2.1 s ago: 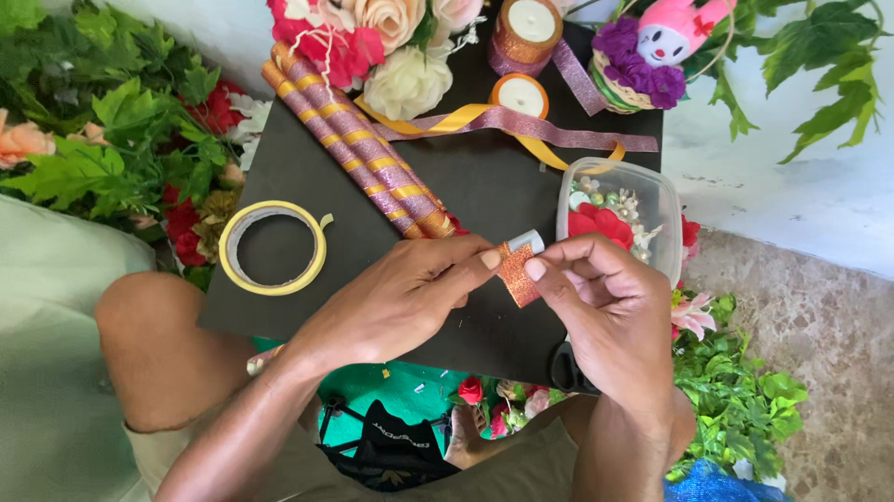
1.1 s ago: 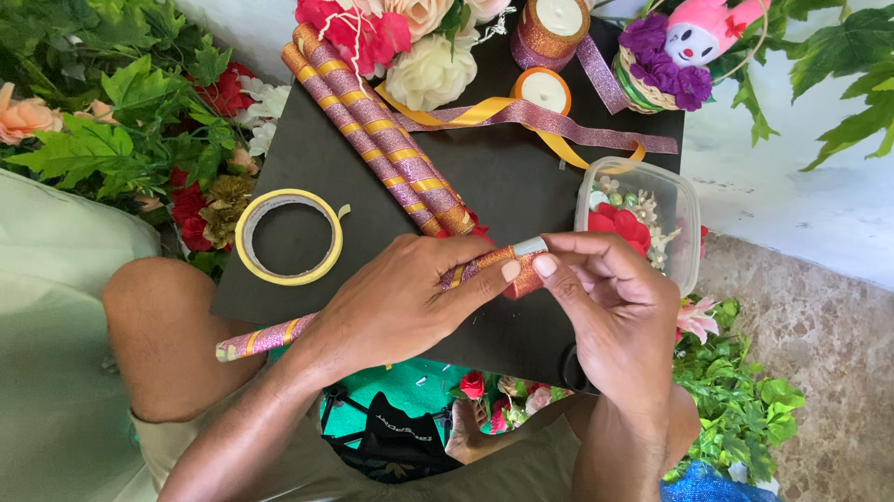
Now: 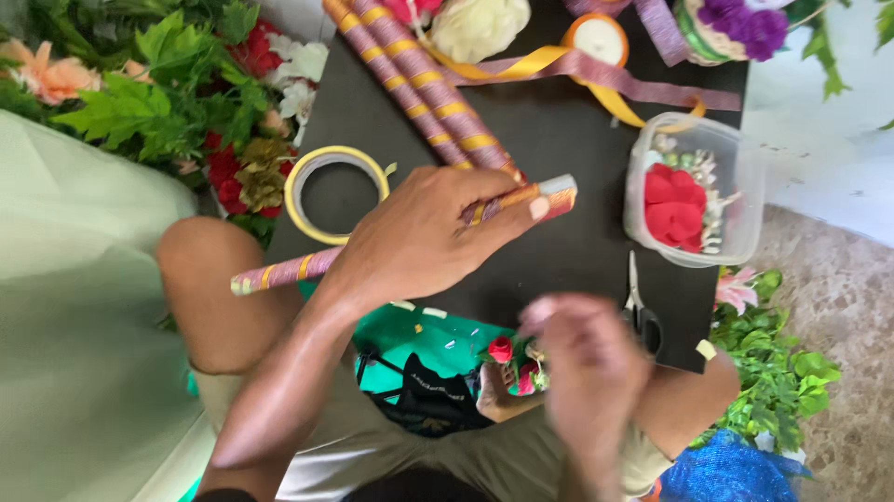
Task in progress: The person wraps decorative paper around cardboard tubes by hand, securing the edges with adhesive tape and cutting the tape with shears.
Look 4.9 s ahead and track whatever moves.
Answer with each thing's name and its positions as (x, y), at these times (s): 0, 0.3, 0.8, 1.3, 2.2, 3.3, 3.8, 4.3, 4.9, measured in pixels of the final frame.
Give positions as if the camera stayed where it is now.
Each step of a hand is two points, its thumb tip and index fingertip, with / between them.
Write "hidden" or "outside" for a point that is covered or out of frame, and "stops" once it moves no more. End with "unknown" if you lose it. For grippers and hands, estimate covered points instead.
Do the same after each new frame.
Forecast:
thin pink glitter tube with yellow spiral: (405, 234) (395, 239) (382, 254) (378, 262) (399, 255) (405, 260) (451, 264) (496, 272) (494, 291)
short strip of orange glitter ribbon: (557, 204) (551, 215) (547, 238) (558, 273) (552, 270) (547, 264) (598, 238) (603, 225) (597, 228)
small piece of pale tape: hidden hidden (434, 311) (582, 315) (570, 258) (570, 259) (593, 207) (604, 195) hidden
left hand: (540, 202)/(481, 238) (528, 209)/(455, 234) (528, 231)/(483, 264) (552, 270)/(488, 292) (567, 274)/(485, 290) (571, 275)/(490, 286) (583, 219)/(533, 269) (593, 199)/(556, 266) (589, 203)/(561, 281)
right hand: (541, 315)/(541, 306) (451, 333)/(445, 328) (442, 316)/(437, 332) (595, 320)/(609, 315) (564, 273)/(578, 268) (572, 276)/(562, 258) (604, 256)/(595, 223) (610, 226)/(610, 241) (609, 227)/(603, 225)

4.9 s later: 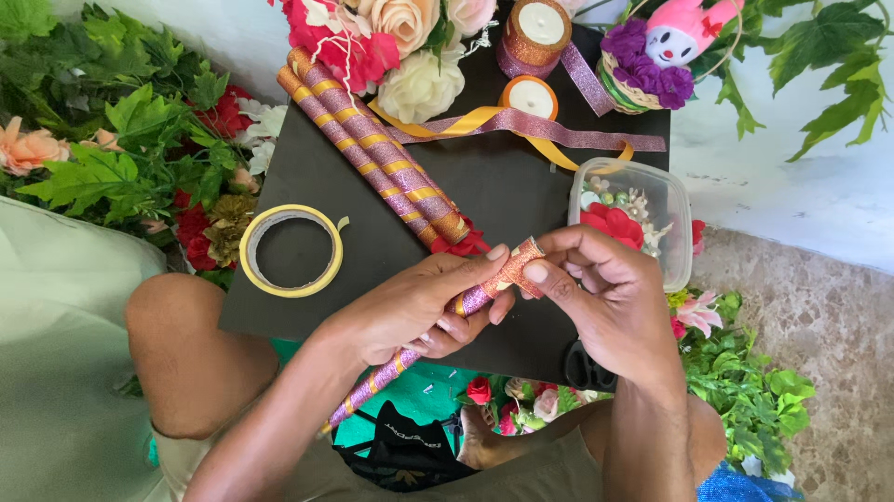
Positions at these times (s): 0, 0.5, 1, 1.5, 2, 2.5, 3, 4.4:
short strip of orange glitter ribbon: (520, 269) (532, 268) (526, 258) (527, 260) (527, 259) (524, 257) (526, 255) (523, 248)
left hand: (507, 248)/(492, 321) (509, 251)/(497, 302) (504, 237)/(488, 296) (508, 239)/(489, 298) (502, 235)/(519, 312) (499, 236)/(490, 297) (500, 233)/(486, 299) (495, 240)/(501, 291)

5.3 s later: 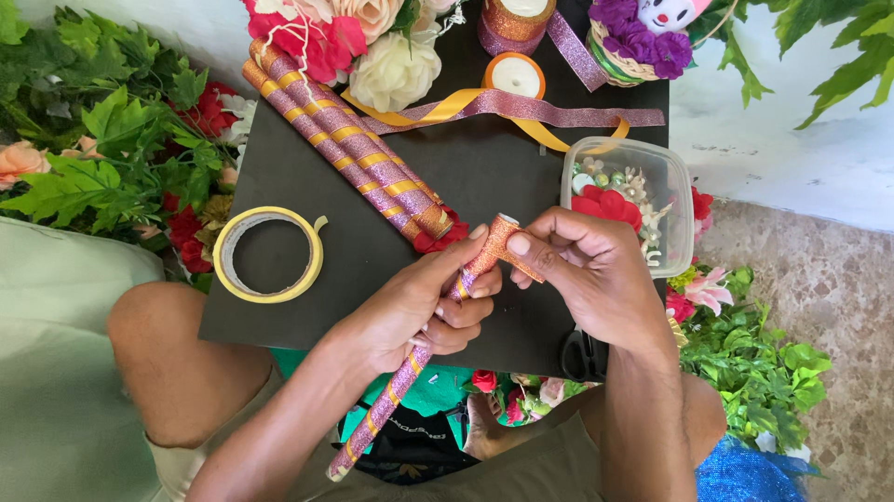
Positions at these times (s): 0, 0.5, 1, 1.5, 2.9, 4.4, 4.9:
left hand: (486, 227)/(480, 290) (486, 227)/(498, 303) (477, 220)/(472, 285) (479, 221)/(466, 286) (478, 219)/(467, 289) (484, 230)/(488, 291) (483, 218)/(471, 286)
right hand: (509, 242)/(516, 262) (509, 243)/(502, 241) (507, 242)/(507, 258) (503, 242)/(507, 261) (509, 247)/(512, 259) (501, 246)/(500, 252) (504, 245)/(506, 259)

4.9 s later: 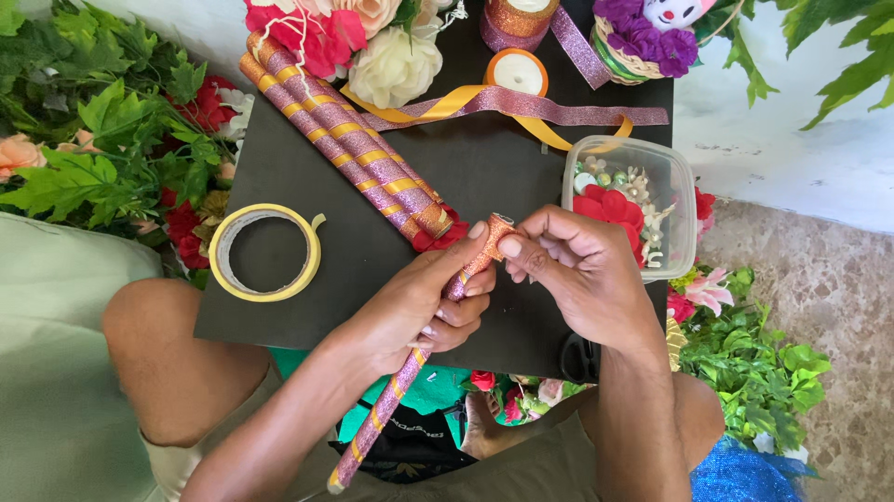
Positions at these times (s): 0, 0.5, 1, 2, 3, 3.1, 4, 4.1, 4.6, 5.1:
thin pink glitter tube with yellow spiral: (420, 353) (417, 371) (404, 379) (196, 355) (334, 368) (374, 374) (412, 369) (412, 370) (414, 376) (386, 411)
short strip of orange glitter ribbon: (493, 240) (496, 252) (516, 256) (302, 159) (439, 209) (473, 225) (502, 244) (503, 245) (509, 255) (503, 275)
small piece of pale tape: hidden hidden hidden (349, 352) (478, 303) (511, 276) (508, 241) (509, 242) (517, 266) (508, 274)
left hand: (483, 217)/(470, 287) (486, 231)/(471, 297) (507, 265)/(501, 313) (276, 165)/(340, 213) (429, 215)/(451, 257) (464, 230)/(480, 272) (494, 251)/(490, 293) (496, 253)/(492, 295) (510, 268)/(498, 311) (494, 264)/(459, 335)
right hand: (504, 244)/(506, 258) (499, 251)/(494, 217) (510, 261)/(512, 256) (359, 359)/(359, 365) (484, 317)/(488, 313) (518, 284)/(520, 284) (506, 254)/(510, 265) (507, 253)/(510, 265) (515, 263)/(517, 273) (518, 276)/(509, 269)

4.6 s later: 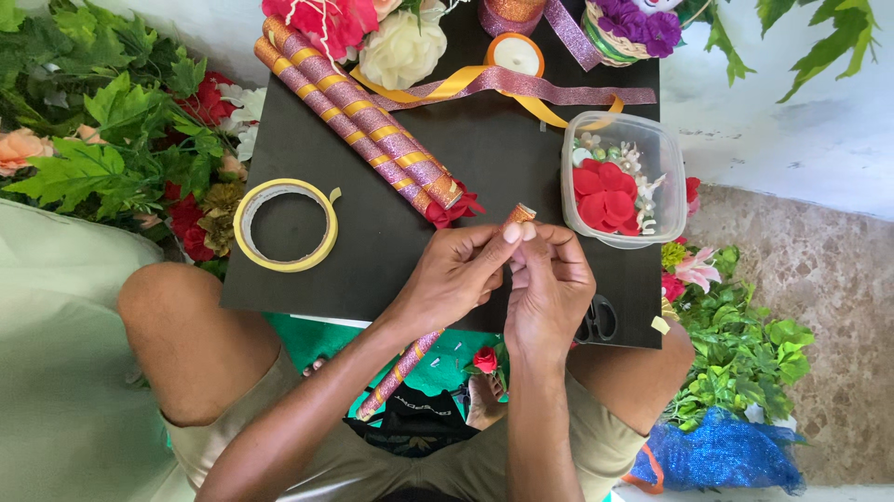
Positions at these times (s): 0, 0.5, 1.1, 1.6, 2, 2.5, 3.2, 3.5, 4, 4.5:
thin pink glitter tube with yellow spiral: (446, 315) (430, 335) (424, 301) (533, 249) (526, 241) (518, 198) (517, 188) stops
short strip of orange glitter ribbon: (520, 218) (517, 232) (408, 164) (497, 136) (486, 135) (490, 104) hidden hidden hidden hidden
roll of orange glitter ribbon: outside outside outside outside outside outside outside outside (492, 110) (469, 285)
small piece of pale tape: (527, 229) (521, 231) (409, 156) (494, 132) (483, 131) hidden hidden hidden hidden hidden
left hand: (521, 229)/(510, 270) (511, 218)/(480, 285) (386, 161)/(429, 206) (355, 188)/(340, 158) (327, 227)/(263, 177) (355, 248)/(274, 166) (356, 245)/(269, 165) (353, 237)/(271, 166) (461, 290)/(396, 185) (487, 329)/(484, 264)
right hand: (525, 225)/(527, 235) (529, 236)/(520, 231) (448, 374)/(441, 364) (550, 305)/(559, 307) (540, 277)/(553, 282) (525, 231)/(548, 229) (508, 18)/outside outside (513, 161)/(521, 101) (512, 332)/(564, 256)

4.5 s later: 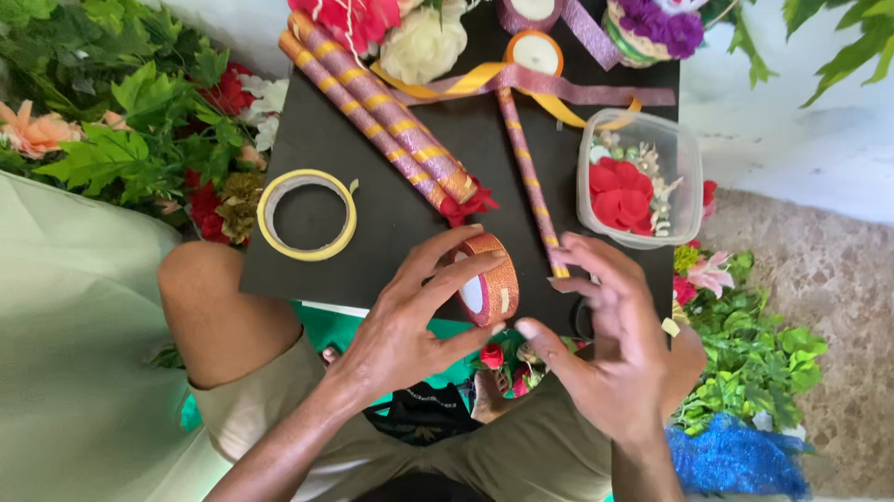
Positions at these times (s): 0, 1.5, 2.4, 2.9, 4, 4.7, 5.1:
roll of orange glitter ribbon: (485, 279) (494, 325) (497, 299) (499, 299) (494, 318) (498, 306) (496, 310)
left hand: (498, 324)/(498, 260) (491, 349)/(507, 299) (497, 359)/(492, 264) (498, 356)/(495, 265) (486, 354)/(490, 281) (514, 344)/(498, 251) (506, 349)/(507, 274)
right hand: (523, 327)/(576, 254) (511, 362)/(509, 322) (511, 342)/(546, 304) (510, 343)/(547, 301) (536, 339)/(552, 305) (534, 338)/(545, 315) (510, 344)/(528, 306)

